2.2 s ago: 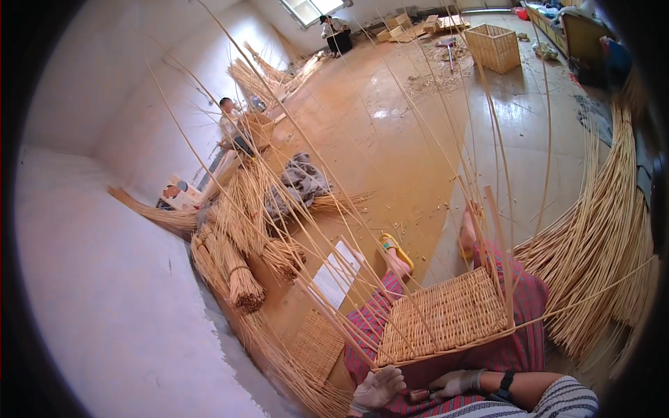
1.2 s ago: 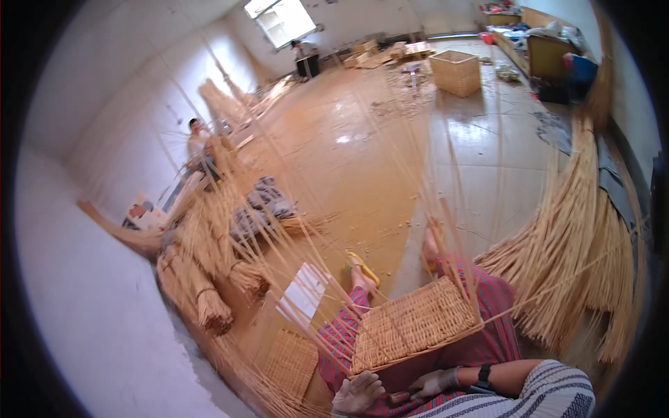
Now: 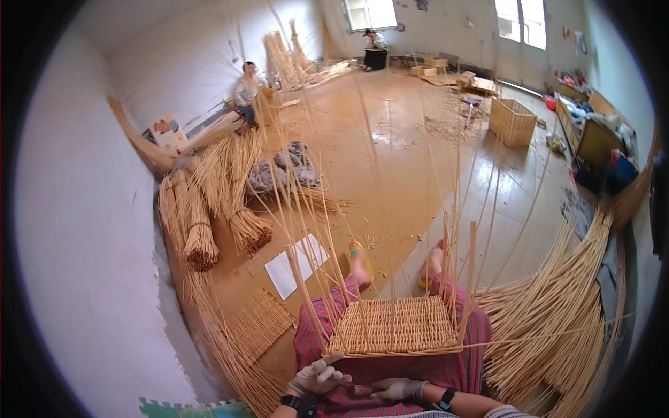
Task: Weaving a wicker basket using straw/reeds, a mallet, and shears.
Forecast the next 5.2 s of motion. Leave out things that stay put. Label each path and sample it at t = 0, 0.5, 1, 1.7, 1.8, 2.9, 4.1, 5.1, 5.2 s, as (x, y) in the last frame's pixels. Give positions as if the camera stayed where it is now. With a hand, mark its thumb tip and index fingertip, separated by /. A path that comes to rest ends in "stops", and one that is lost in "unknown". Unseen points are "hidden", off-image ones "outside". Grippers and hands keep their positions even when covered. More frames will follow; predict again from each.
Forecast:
unfinished wicker basket: (395, 325) (395, 328) (391, 329) (391, 326) (392, 327) (394, 317) (409, 320) (395, 325) (395, 325)
pruning shears: (362, 390) (367, 389) (367, 390) (364, 389) (364, 388) hidden (364, 324) hidden hidden
left hand: (319, 361)/(342, 355) (326, 358)/(349, 353) (325, 357)/(348, 354) (324, 356)/(347, 352) (322, 356)/(345, 353) (368, 382)/(357, 351) (360, 338)/(336, 299) (395, 387)/(397, 373) (396, 388)/(398, 373)
right hand: (370, 396)/(369, 393) (375, 395)/(373, 394) (374, 397)/(373, 396) (374, 396)/(370, 394) (372, 395)/(369, 394) (384, 364)/(380, 351) (373, 336)/(374, 327) (393, 384)/(393, 377) (393, 384)/(394, 378)

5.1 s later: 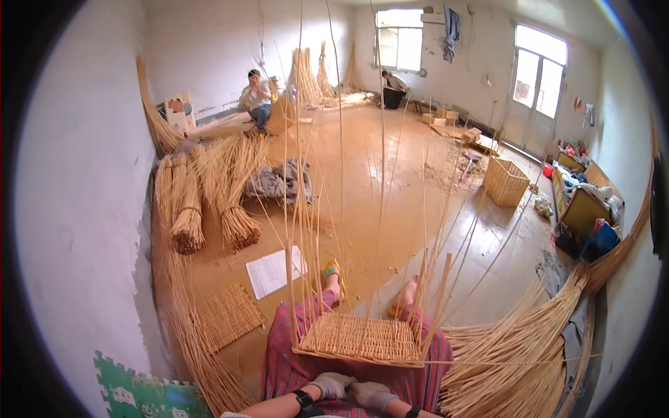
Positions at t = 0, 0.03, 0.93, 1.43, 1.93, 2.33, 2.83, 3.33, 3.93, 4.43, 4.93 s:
unfinished wicker basket: (361, 340) (361, 340) (362, 337) (360, 336) (369, 341) (380, 342) (365, 341) (362, 340) (361, 337) (370, 338) (362, 338)
left hand: (353, 397)/(356, 385) (354, 398)/(357, 386) (300, 352)/(325, 354) (300, 353)/(319, 357) (337, 378)/(345, 375) (359, 338)/(377, 328) (365, 334)/(386, 324) (350, 318)/(344, 291) (346, 317)/(347, 283) (357, 322)/(358, 286) (355, 315)/(359, 282)
right hand: (351, 393)/(351, 389) (351, 394)/(352, 390) (407, 379)/(409, 374) (409, 380)/(413, 380) (439, 411)/(439, 407) (421, 325)/(414, 324) (383, 339)/(392, 320) (371, 366)/(387, 349) (366, 362)/(379, 347) (426, 349)/(439, 339) (382, 355)/(400, 324)

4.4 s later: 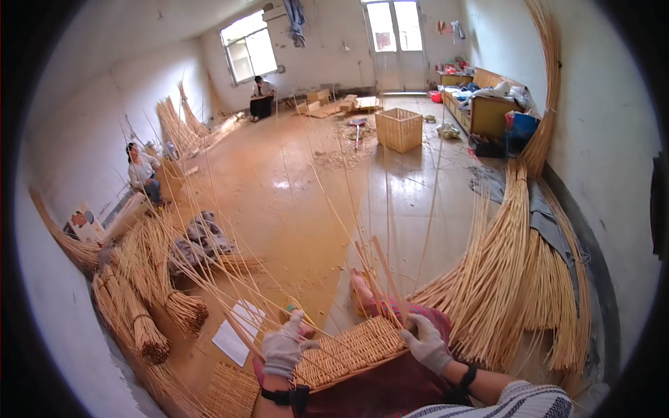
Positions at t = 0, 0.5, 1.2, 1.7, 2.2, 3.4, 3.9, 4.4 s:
right hand: (403, 333)/(409, 317) (367, 362)/(362, 329) (385, 364)/(377, 335) (385, 367)/(379, 340) (383, 367)/(378, 339) (383, 361)/(374, 340) stops

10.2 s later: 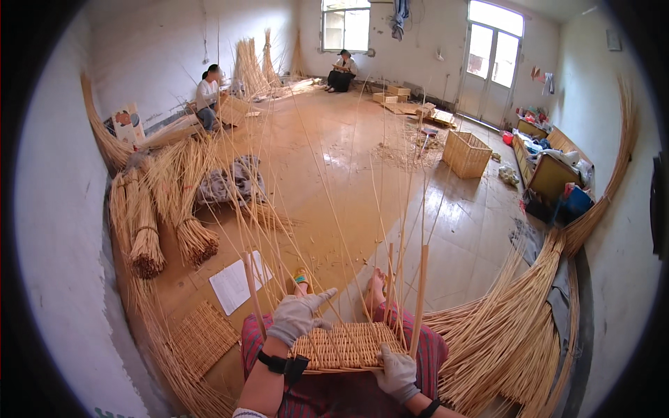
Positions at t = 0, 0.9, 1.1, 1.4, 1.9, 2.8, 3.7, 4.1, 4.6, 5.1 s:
left hand: (329, 329)/(329, 288) (332, 326)/(334, 288) (334, 325)/(333, 289) (334, 329)/(328, 298) (331, 328)/(330, 293) (336, 330)/(341, 292) outside outside/(292, 415) outside (318, 342)/(330, 350)
right hand: (374, 369)/(385, 344) (377, 368)/(387, 342) (378, 368)/(387, 342) (377, 368)/(386, 343) (376, 369)/(386, 345) (376, 374)/(389, 348) outside outside (398, 415)/(396, 412) (425, 401)/(420, 401)

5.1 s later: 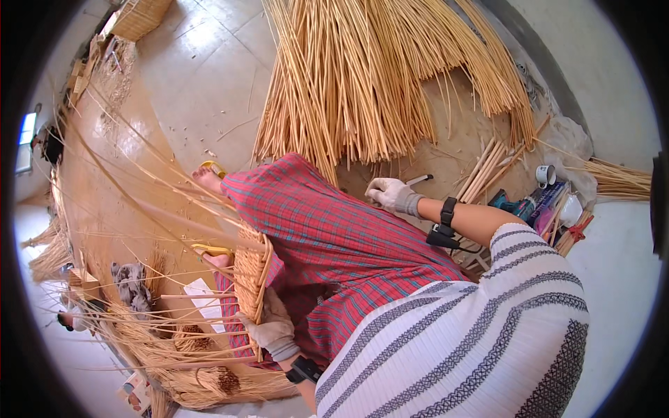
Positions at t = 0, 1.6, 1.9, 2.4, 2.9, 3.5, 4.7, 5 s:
pruning shears: hidden (395, 197) (395, 197) (395, 197) (395, 197) hidden (291, 266) (292, 265)
small bunch of reeds: hidden hidden (413, 76) (415, 72) (218, 231) (192, 352) (144, 299) (157, 286)
left hand: (239, 311)/(254, 289) (235, 323)/(240, 305) (239, 319)/(244, 298) (242, 313)/(247, 293) (304, 310)/(268, 252) (247, 332)/(243, 319) (279, 276)/(270, 269) (284, 275)/(276, 271)
right hand: (363, 188)/(363, 189) (413, 122)/(418, 106) (416, 122)/(419, 115) (423, 108)/(423, 107) (304, 315)/(284, 306) (406, 205)/(410, 180) (323, 259)/(305, 250) (326, 262)/(306, 258)

